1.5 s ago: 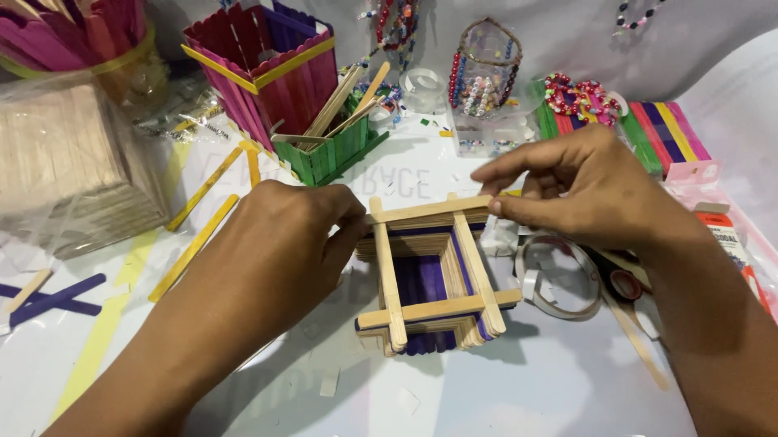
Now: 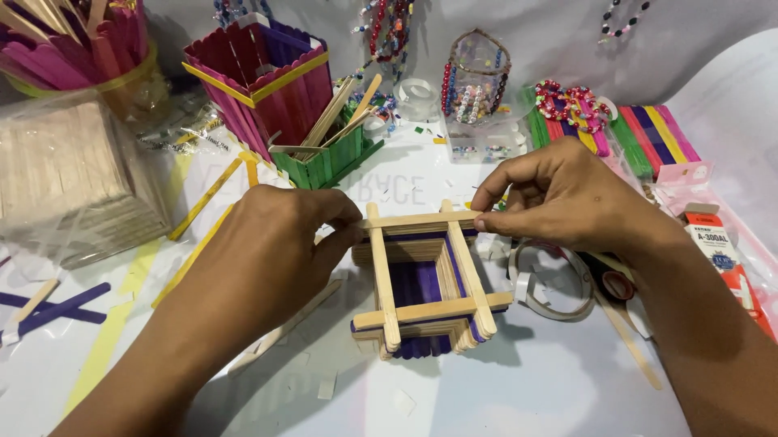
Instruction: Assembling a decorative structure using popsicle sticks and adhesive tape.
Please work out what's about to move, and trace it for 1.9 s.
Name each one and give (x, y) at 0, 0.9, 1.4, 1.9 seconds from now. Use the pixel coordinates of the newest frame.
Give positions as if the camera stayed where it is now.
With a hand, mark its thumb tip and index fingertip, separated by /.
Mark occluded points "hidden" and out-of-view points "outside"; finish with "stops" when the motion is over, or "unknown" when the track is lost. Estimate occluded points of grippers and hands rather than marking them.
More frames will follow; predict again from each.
left hand: (353, 231)/(356, 241) (348, 233)/(350, 252) (352, 235)/(359, 243) (359, 244)/(370, 234)
right hand: (475, 225)/(475, 218) (470, 228)/(460, 216) (472, 228)/(468, 221) (457, 216)/(458, 214)

